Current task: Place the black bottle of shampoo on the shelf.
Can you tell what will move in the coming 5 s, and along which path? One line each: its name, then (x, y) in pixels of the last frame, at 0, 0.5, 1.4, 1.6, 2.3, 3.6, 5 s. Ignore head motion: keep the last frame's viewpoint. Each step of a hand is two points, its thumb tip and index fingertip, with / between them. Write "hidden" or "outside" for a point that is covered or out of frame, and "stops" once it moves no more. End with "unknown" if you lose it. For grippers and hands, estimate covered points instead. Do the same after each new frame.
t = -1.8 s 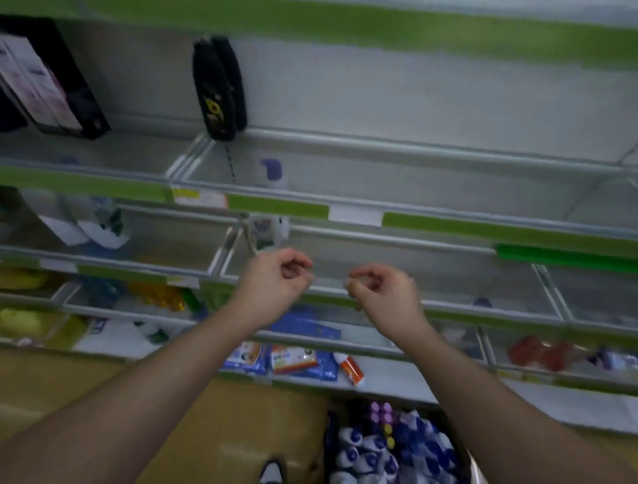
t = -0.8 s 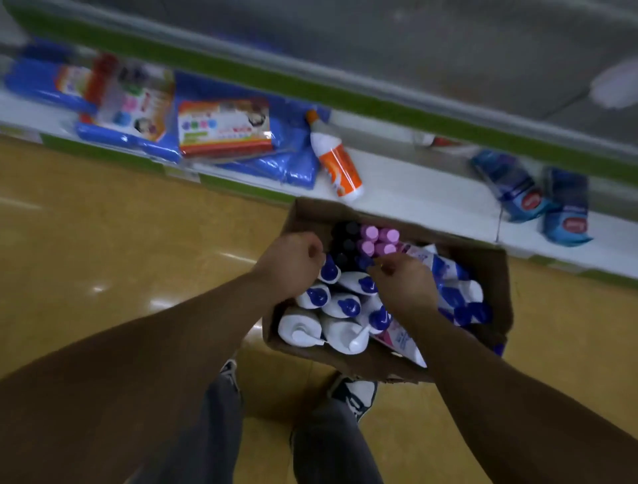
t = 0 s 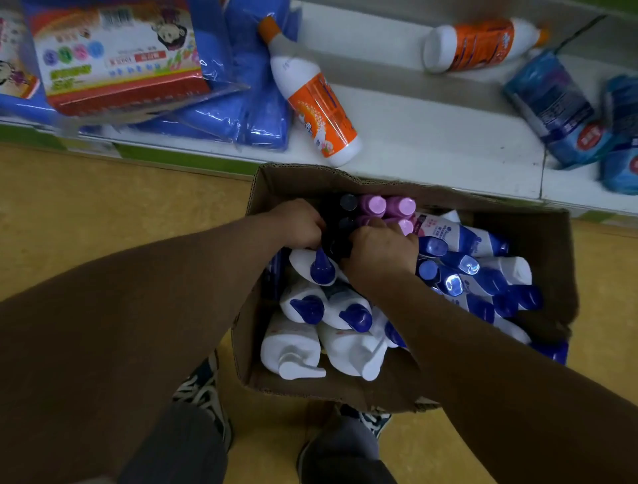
left hand: (312, 241)/(323, 235) (319, 244)/(329, 222) unknown

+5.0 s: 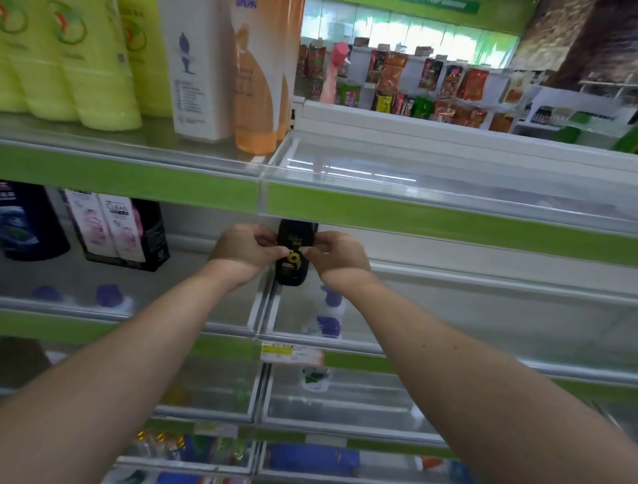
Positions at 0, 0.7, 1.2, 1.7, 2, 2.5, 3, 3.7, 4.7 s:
left hand: (286, 249)/(279, 240) (421, 362)/(432, 369) outside outside outside outside outside outside outside
right hand: (307, 245)/(308, 238) (423, 393)/(426, 389) outside outside outside outside outside outside outside

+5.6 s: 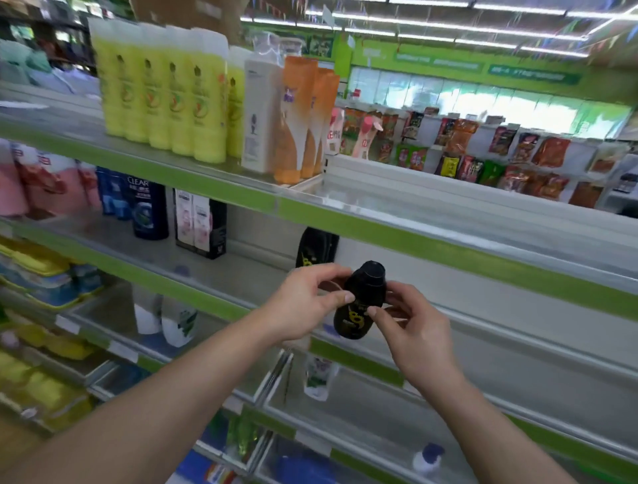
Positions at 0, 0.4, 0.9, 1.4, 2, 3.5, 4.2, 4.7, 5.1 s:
black shampoo bottle with yellow logo: (360, 300) (312, 273) (299, 270) (298, 267) stops
left hand: (349, 294)/(357, 275) (307, 262)/(311, 248) (293, 260)/(298, 248) (291, 259)/(295, 245) (280, 268)/(279, 259) outside outside outside outside
right hand: (371, 309)/(377, 285) (322, 273)/(330, 259) (311, 268)/(317, 255) (310, 267)/(313, 254) (313, 285)/(325, 282) outside outside outside outside

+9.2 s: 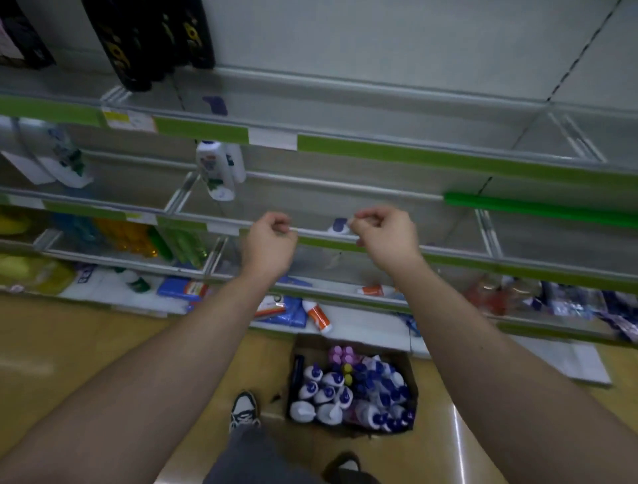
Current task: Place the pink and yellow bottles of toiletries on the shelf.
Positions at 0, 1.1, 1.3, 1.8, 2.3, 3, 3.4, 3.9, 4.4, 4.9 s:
pink toiletry bottle: (335, 359) (335, 359) (335, 359) (335, 359) (335, 358) (336, 342) (333, 324) (337, 275) (357, 190) (343, 86)
left hand: (292, 232)/(291, 222) (307, 358)/(309, 355) (317, 359)/(316, 354) (331, 353)/(334, 348) (329, 358)/(333, 354) (333, 342)/(334, 337) (331, 323)/(334, 317) (330, 275)/(334, 265) (344, 190)/(353, 167) (329, 89)/(341, 65)
right hand: (346, 220)/(352, 222) (336, 360)/(336, 360) (339, 361)/(340, 360) (340, 356)/(341, 358) (342, 359)/(343, 359) (339, 344)/(339, 336) (340, 321)/(338, 311) (341, 271)/(344, 255) (362, 198)/(363, 165) (347, 88)/(351, 50)

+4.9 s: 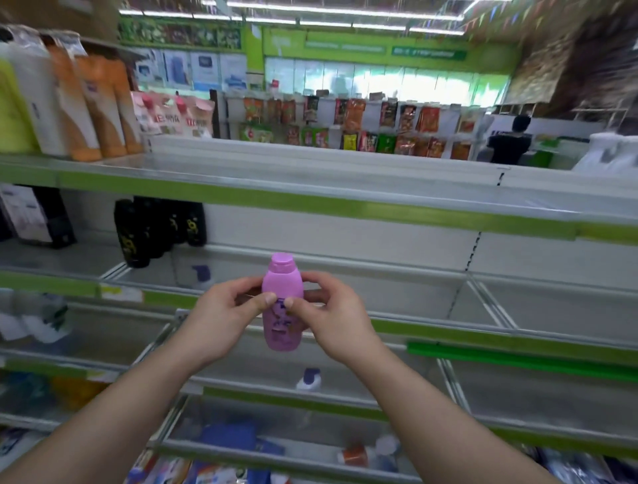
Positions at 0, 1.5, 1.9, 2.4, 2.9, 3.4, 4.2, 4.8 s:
pink toiletry bottle: (282, 302) (204, 229) (206, 230) (205, 230) (199, 228) (198, 224) hidden hidden
left hand: (276, 298)/(284, 283) (203, 240)/(214, 236) (210, 240)/(211, 236) (212, 239)/(210, 233) (213, 241)/(209, 232) (209, 267)/(206, 253) outside outside
right hand: (286, 301)/(291, 275) (231, 230)/(236, 236) (224, 233)/(226, 236) (223, 230)/(226, 231) (214, 235)/(224, 237) (261, 263)/(266, 262) outside outside

